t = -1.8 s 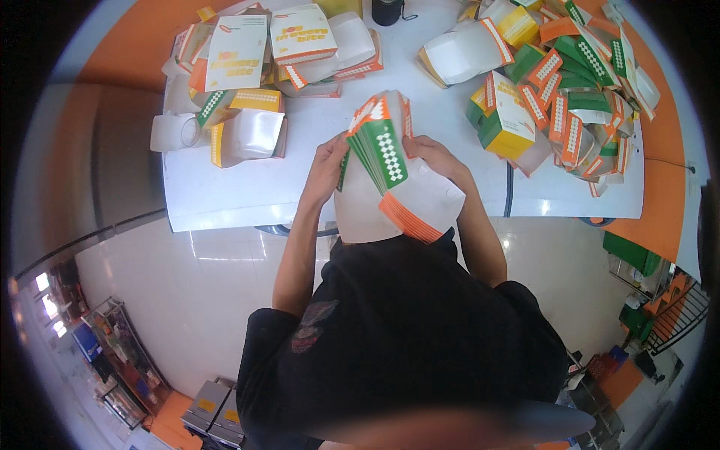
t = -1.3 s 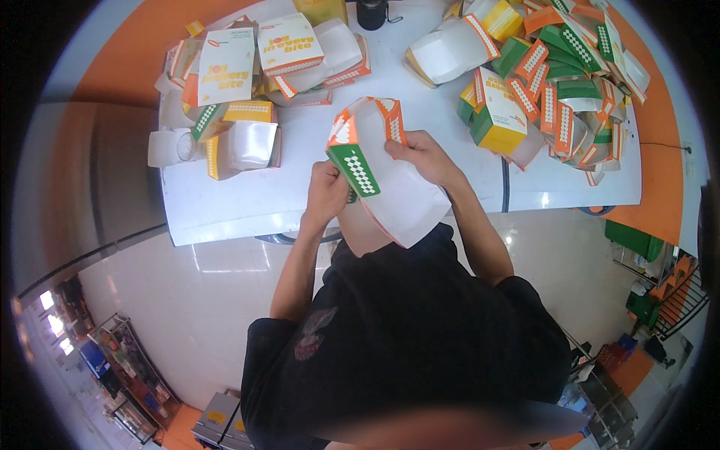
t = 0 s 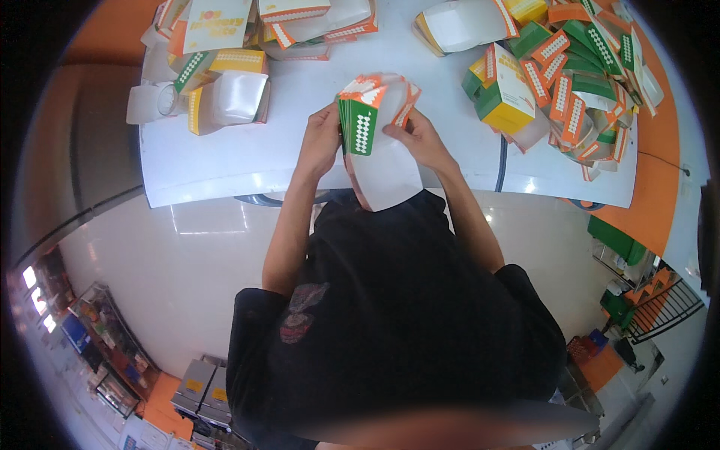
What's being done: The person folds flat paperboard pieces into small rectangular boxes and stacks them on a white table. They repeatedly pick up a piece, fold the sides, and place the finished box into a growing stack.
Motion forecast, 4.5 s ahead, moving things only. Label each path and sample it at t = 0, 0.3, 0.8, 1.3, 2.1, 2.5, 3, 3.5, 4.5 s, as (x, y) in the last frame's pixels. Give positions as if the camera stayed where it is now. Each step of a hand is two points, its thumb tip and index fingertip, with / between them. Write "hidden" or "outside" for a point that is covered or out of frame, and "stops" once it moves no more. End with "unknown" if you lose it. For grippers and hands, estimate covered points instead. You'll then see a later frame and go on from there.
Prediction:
stack of nested green and orange paper boxes: (379, 137) (387, 150) (415, 142) (404, 123) (372, 153) (358, 158) (346, 150) (429, 171) (436, 164)
open paper box with yellow patterned flaps: (228, 93) (228, 93) (228, 93) (228, 93) (228, 93) (228, 93) (228, 93) (230, 97) (394, 162)
left hand: (341, 104)/(359, 110) (367, 152)/(362, 135) (356, 144)/(378, 134) (357, 147)/(367, 131) (356, 109)/(357, 109) (339, 114)/(343, 124) (295, 109)/(318, 113) (262, 89)/(281, 77) (388, 121)/(388, 115)
right hand: (386, 128)/(383, 110) (390, 143)/(388, 125) (429, 130)/(429, 119) (406, 116)/(413, 98) (372, 120)/(379, 118) (375, 114)/(372, 120) (353, 131)/(353, 135) (448, 166)/(441, 164) (439, 152)/(424, 138)

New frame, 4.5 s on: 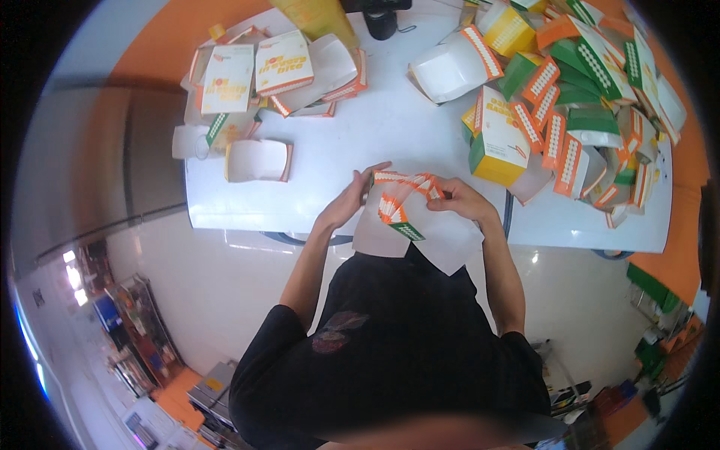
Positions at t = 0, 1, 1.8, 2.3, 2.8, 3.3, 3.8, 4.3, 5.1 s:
stack of nested green and orange paper boxes: (425, 219) (447, 212) (374, 197) (372, 207) (384, 182) (380, 196) (373, 202) (373, 200) (378, 179)
open paper box with yellow patterned flaps: (377, 219) (356, 209) (341, 189) hidden hidden hidden hidden hidden hidden
left hand: (375, 180)/(384, 170) (349, 160)/(364, 168) (348, 191)/(359, 174) (349, 197)/(357, 179) (358, 187)/(359, 170) (363, 203)/(355, 173) (365, 182)/(369, 178) (365, 153)/(375, 159) (364, 184)/(364, 183)
right hand: (428, 208)/(417, 193) (466, 187)/(456, 183) (383, 189)/(391, 170) (375, 212)/(392, 189) (387, 184)/(402, 177) (388, 195)/(399, 183) (404, 175)/(396, 173) (398, 157)/(393, 157) (396, 193)/(394, 195)

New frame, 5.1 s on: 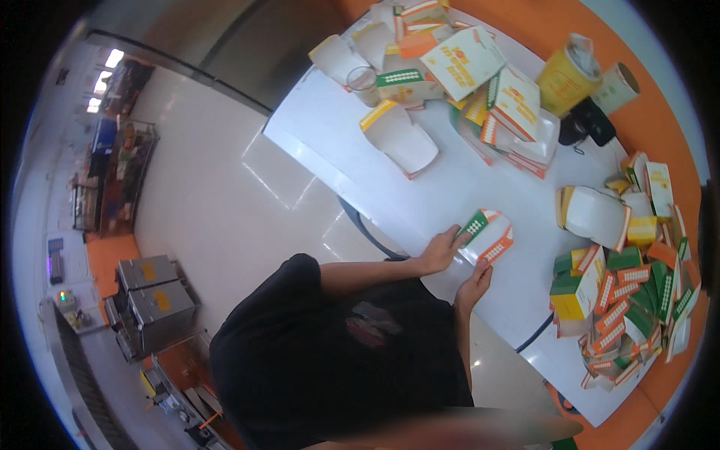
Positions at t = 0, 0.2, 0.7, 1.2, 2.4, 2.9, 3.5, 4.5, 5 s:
stack of nested green and orange paper boxes: (481, 242) (478, 243) (484, 238) hidden (475, 243) (481, 238) (473, 251) (471, 261) (472, 253)
open white paper box with yellow end: (399, 138) (399, 138) (408, 153) (504, 236) hidden (449, 272) hidden hidden hidden
left hand: (468, 236)/(461, 232) (461, 220)/(451, 196) (383, 152)/(368, 136) (462, 283)/(464, 222) (490, 178)/(487, 193) (474, 208)/(469, 212) (475, 221)/(471, 231) (474, 235)/(470, 237) (498, 217)/(489, 226)
right hand: (485, 263)/(477, 261) (492, 250)/(490, 247) (497, 250)/(517, 244) (528, 255)/(518, 250) (505, 250)/(501, 252) (495, 253)/(495, 246) (494, 266)/(497, 260) (511, 247)/(498, 237) (513, 239)/(504, 233)

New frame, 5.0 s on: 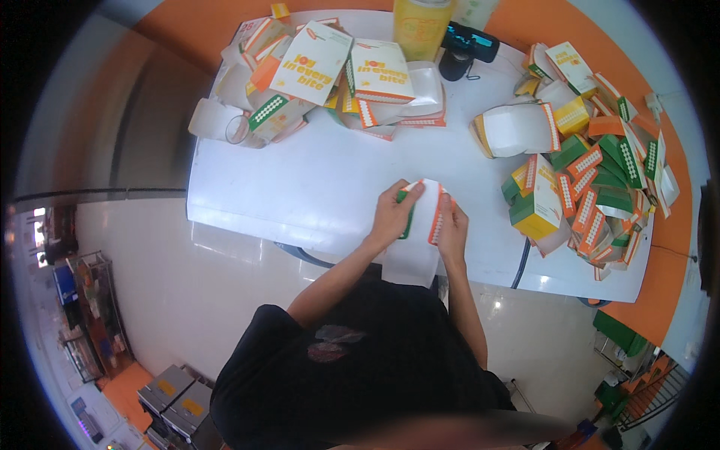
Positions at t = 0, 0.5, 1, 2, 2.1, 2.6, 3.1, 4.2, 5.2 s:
stack of nested green and orange paper boxes: (417, 228) (399, 215) (406, 221) (405, 220) (405, 220) (396, 220) (412, 188) (404, 179) (414, 207)
open white paper box with orange patterned rim: (412, 97) (412, 97) (382, 104) (451, 99) (461, 110) (463, 200) (406, 246) (402, 232) (410, 242)
paper box printed 'joy in every bite': (380, 71) (380, 71) (365, 58) (367, 112) stops
left hand: (419, 186)/(417, 198) (391, 189)/(386, 176) (397, 197)/(393, 183) (391, 189)/(391, 181) (391, 189)/(392, 181) (387, 182)/(389, 172) (395, 180)/(401, 180) (379, 189)/(390, 191) (385, 209)/(388, 186)
right hand: (445, 197)/(436, 195) (363, 97)/(396, 57) (379, 76)/(379, 59) (428, 43)/(436, 19) (434, 37)/(440, 16) (497, 144)/(493, 129) (417, 224)/(435, 207) (423, 219)/(424, 214) (417, 231)/(447, 210)

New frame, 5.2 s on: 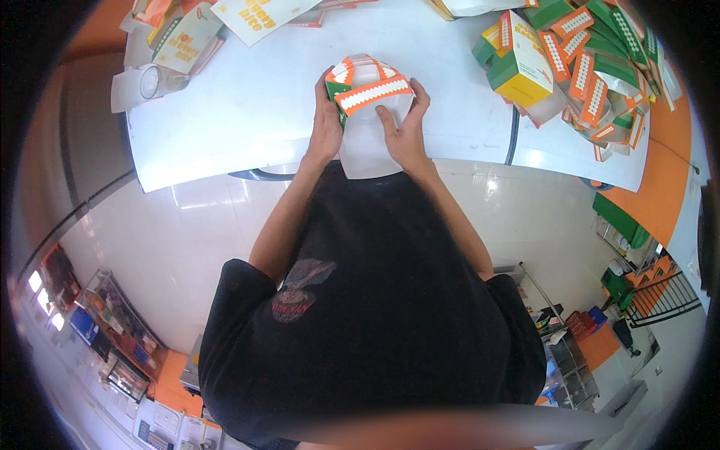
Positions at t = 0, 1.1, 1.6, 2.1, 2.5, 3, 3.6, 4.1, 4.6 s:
stack of nested green and orange paper boxes: (366, 84) (382, 120) (377, 119) (371, 117) (372, 119) (334, 93) (340, 95) (340, 94) (330, 61)
paper box printed 'joy in every bite': (261, 11) (261, 11) (261, 11) (261, 11) (261, 11) (261, 11) (261, 11) outside (361, 114)
left hand: (326, 93)/(330, 70) (366, 71)/(364, 79) (367, 72)/(366, 72) (351, 94)/(353, 103) (351, 67)/(353, 84) (290, 61)/(302, 60) (307, 81)/(323, 82) stops
right hand: (378, 111)/(408, 81) (406, 66)/(399, 73) (406, 63)/(389, 71) (398, 69)/(397, 88) (393, 69)/(392, 88) (370, 116)/(382, 97) (356, 38)/(374, 1) outside (379, 105)/(374, 93)

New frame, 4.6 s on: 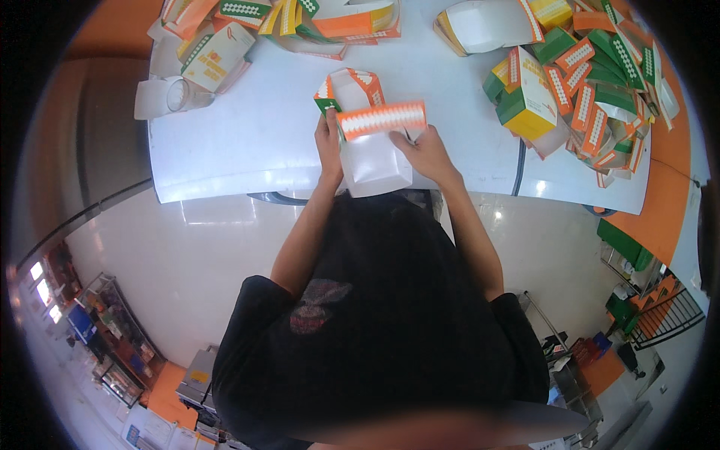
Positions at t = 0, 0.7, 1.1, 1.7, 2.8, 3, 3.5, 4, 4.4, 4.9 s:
stack of nested green and orange paper boxes: (351, 92) (366, 101) (374, 99) (373, 126) (377, 156) (374, 161) (361, 157) (317, 94) (342, 109) (379, 114)
paper box printed 'joy in every bite': (379, 146) (384, 144) (385, 147) (380, 174) hidden hidden hidden hidden hidden hidden
open paper box with orange side and rim: (356, 20) (356, 20) (356, 20) (356, 20) (356, 20) (356, 20) (353, 21) (363, 112) (373, 147) (386, 147)
left hand: (331, 111)/(345, 113) (334, 136)/(340, 111) (340, 150)/(335, 123) (357, 188)/(334, 80) (379, 116)/(373, 119) (366, 134)/(365, 123) (328, 127)/(332, 129) (306, 104)/(312, 104) (333, 134)/(298, 91) (343, 111)/(350, 86)
right hand: (396, 138)/(392, 126) (383, 138)/(402, 99) (431, 122)/(408, 80) (432, 142)/(395, 89) (401, 112)/(399, 114) (387, 119)/(389, 117) (355, 33)/(353, 14) (354, 171)/(351, 155) (365, 193)/(358, 159) (412, 100)/(388, 75)

